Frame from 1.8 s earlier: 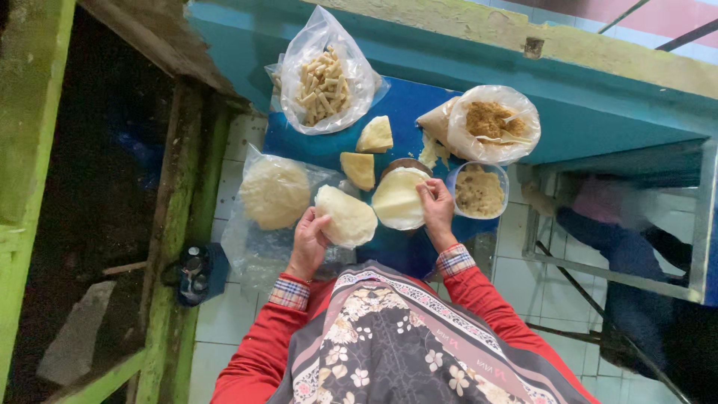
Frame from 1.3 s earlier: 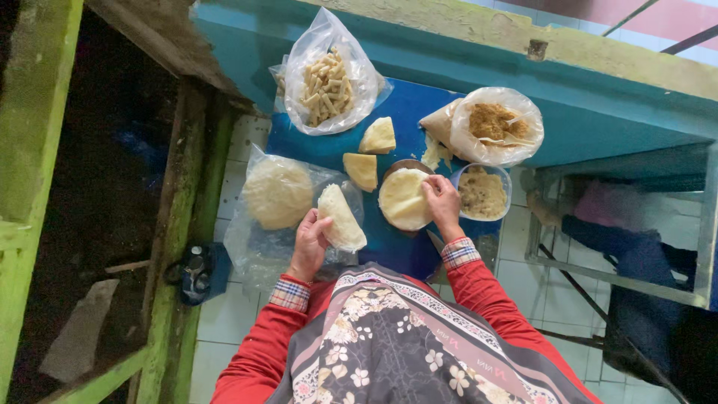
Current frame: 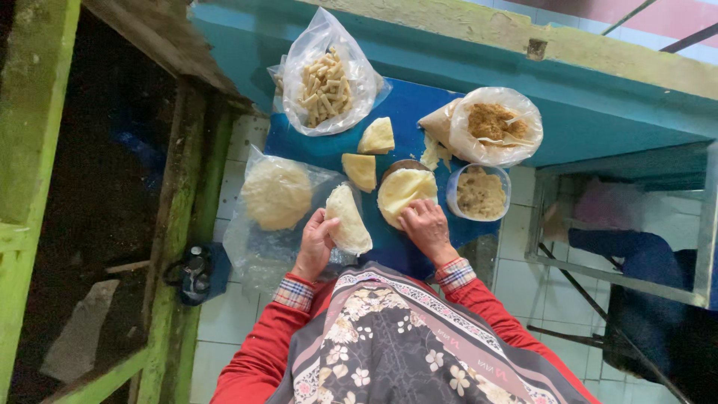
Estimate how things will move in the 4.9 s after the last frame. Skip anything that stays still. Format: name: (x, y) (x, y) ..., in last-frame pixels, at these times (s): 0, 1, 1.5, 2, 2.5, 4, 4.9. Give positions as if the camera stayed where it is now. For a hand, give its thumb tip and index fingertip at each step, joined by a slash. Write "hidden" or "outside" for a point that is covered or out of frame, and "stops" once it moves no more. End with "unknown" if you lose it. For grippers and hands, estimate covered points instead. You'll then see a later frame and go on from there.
small bunch of thin pastry wrappers: (347, 220) (348, 221) (351, 219) (350, 220) (353, 220) (369, 216) (372, 222)
left hand: (335, 220)/(334, 216) (335, 221)/(334, 217) (337, 219)/(336, 213) (336, 220)/(335, 215) (340, 218)/(339, 214) (370, 223)/(367, 221) (369, 226)/(366, 223)
right hand: (401, 220)/(407, 216) (389, 208)/(392, 207) (427, 201)/(432, 201) (430, 199)/(436, 199) (399, 216)/(401, 202) (379, 219)/(377, 219) (379, 219)/(379, 217)

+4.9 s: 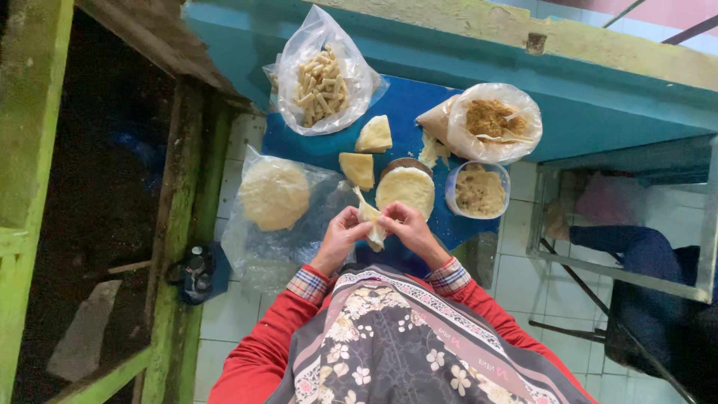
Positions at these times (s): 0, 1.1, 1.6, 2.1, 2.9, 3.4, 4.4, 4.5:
small bunch of thin pastry wrappers: (371, 220) (378, 222) (381, 230) (365, 218) (343, 224) (348, 225) (361, 224) (365, 223)
thin round pastry wrapper: hidden hidden hidden (398, 208) (403, 197) stops
left hand: (369, 224)/(366, 221) (365, 214)/(365, 215) (373, 219)/(372, 215) (352, 217)/(352, 213) (337, 223)/(336, 219) (346, 221)/(346, 217) (362, 219)/(362, 213) (367, 216)/(366, 210)
right hand: (378, 217)/(378, 216) (390, 205)/(390, 207) (381, 211)/(382, 203) (411, 182)/(414, 183) (413, 175)/(424, 169) (384, 207)/(393, 206) (383, 200)/(388, 198) (379, 206)/(383, 204)

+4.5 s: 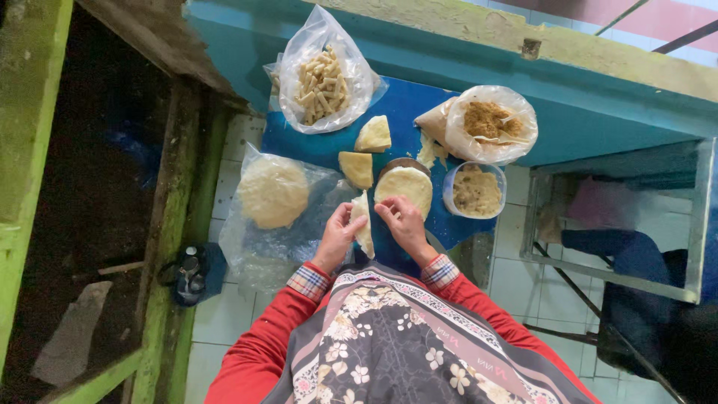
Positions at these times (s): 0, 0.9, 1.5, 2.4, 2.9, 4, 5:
left hand: (365, 217)/(364, 210) (359, 213)/(361, 215) (363, 217)/(369, 218) (366, 220)/(366, 222) (366, 224)/(361, 222) (363, 227)/(362, 227) (366, 223)/(363, 220)
right hand: (376, 207)/(381, 205) (373, 223)/(373, 217) (375, 222)/(375, 217) (381, 216)/(377, 217) (375, 221)/(376, 222) (372, 222)/(374, 220) (376, 211)/(378, 212)

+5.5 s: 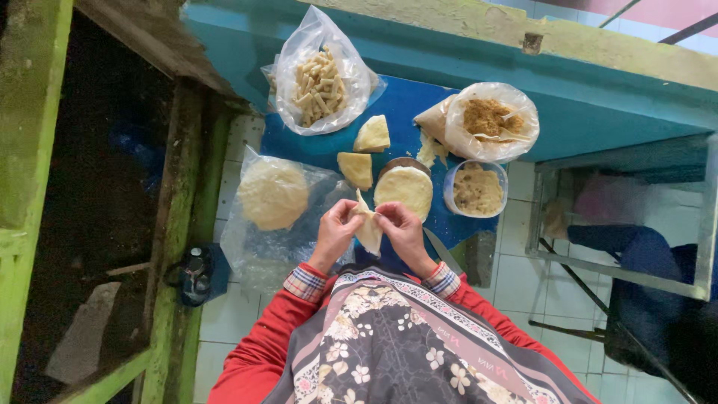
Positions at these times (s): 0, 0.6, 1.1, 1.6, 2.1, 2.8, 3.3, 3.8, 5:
left hand: (362, 216)/(362, 209) (358, 221)/(362, 215) (362, 215)/(362, 211) (357, 216)/(353, 216) (372, 222)/(369, 209) (361, 217)/(362, 216) (369, 220)/(368, 211) (360, 206)/(371, 202) (345, 216)/(358, 202)
right hand: (378, 215)/(378, 209) (384, 207)/(389, 206) (387, 208)/(390, 207) (393, 203)/(396, 200) (383, 219)/(386, 211) (389, 207)/(393, 203) (383, 212)/(382, 210) (379, 232)/(373, 222) (386, 222)/(381, 202)

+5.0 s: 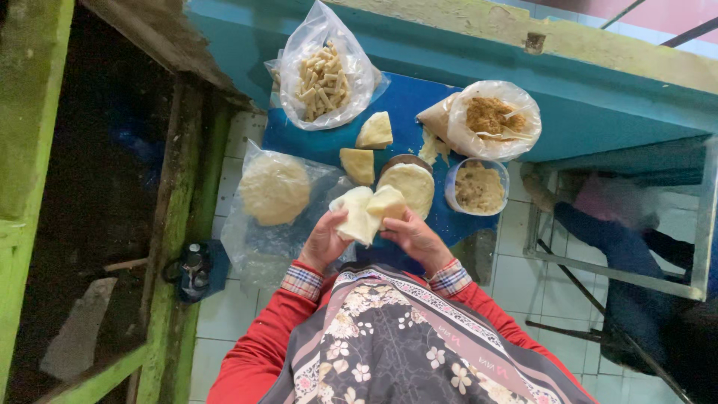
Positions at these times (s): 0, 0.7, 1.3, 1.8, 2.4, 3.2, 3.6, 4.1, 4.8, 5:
small bunch of thin pastry wrappers: (356, 215) (363, 211) (345, 219) (313, 218) (321, 220) (322, 218) stops
thin round pastry wrapper: (387, 204) (389, 205) (399, 216) (424, 221) (403, 194) stops
left hand: (346, 213)/(359, 199) (376, 220)/(372, 206) (329, 222)/(336, 203) (303, 222)/(313, 201) (312, 227)/(322, 203) (315, 226)/(324, 202) (320, 227)/(330, 202) stops
right hand: (386, 219)/(382, 199) (385, 216)/(386, 197) (411, 221)/(402, 201) (425, 222)/(415, 202) (410, 194)/(416, 168) (420, 189)/(432, 169) (422, 197)/(432, 178) (410, 219)/(413, 212) (419, 220)/(417, 217) (416, 214)/(421, 215)

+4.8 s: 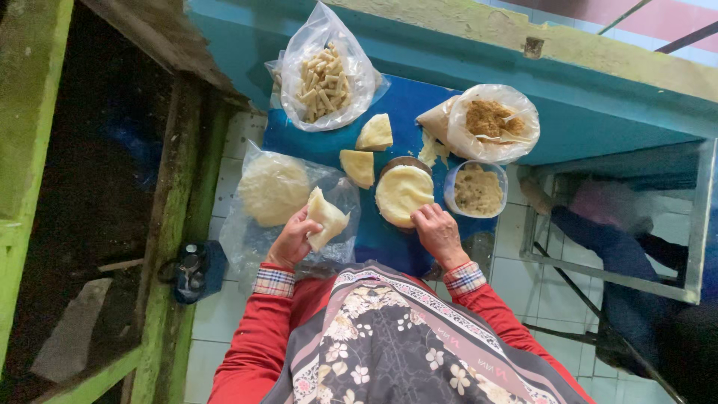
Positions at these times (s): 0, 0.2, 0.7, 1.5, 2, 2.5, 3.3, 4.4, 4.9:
small bunch of thin pastry wrappers: (325, 219) (327, 218) (333, 219) (368, 216) (374, 211) (371, 213) (371, 218) (370, 228) (371, 226)
left hand: (319, 227)/(328, 203) (320, 227)/(329, 202) (326, 228)/(335, 203) (349, 222)/(361, 197) (353, 212)/(359, 211) (360, 215)/(363, 214) (368, 232)/(367, 230) (368, 225)/(370, 226) (371, 225)/(373, 229)
right hand: (417, 222)/(415, 219) (415, 216)/(419, 217) (421, 179)/(427, 177) (393, 204)/(385, 196) (390, 200)/(394, 190) (385, 212)/(382, 212) (378, 214)/(377, 213) (382, 223)/(378, 223) (383, 223)/(379, 225)

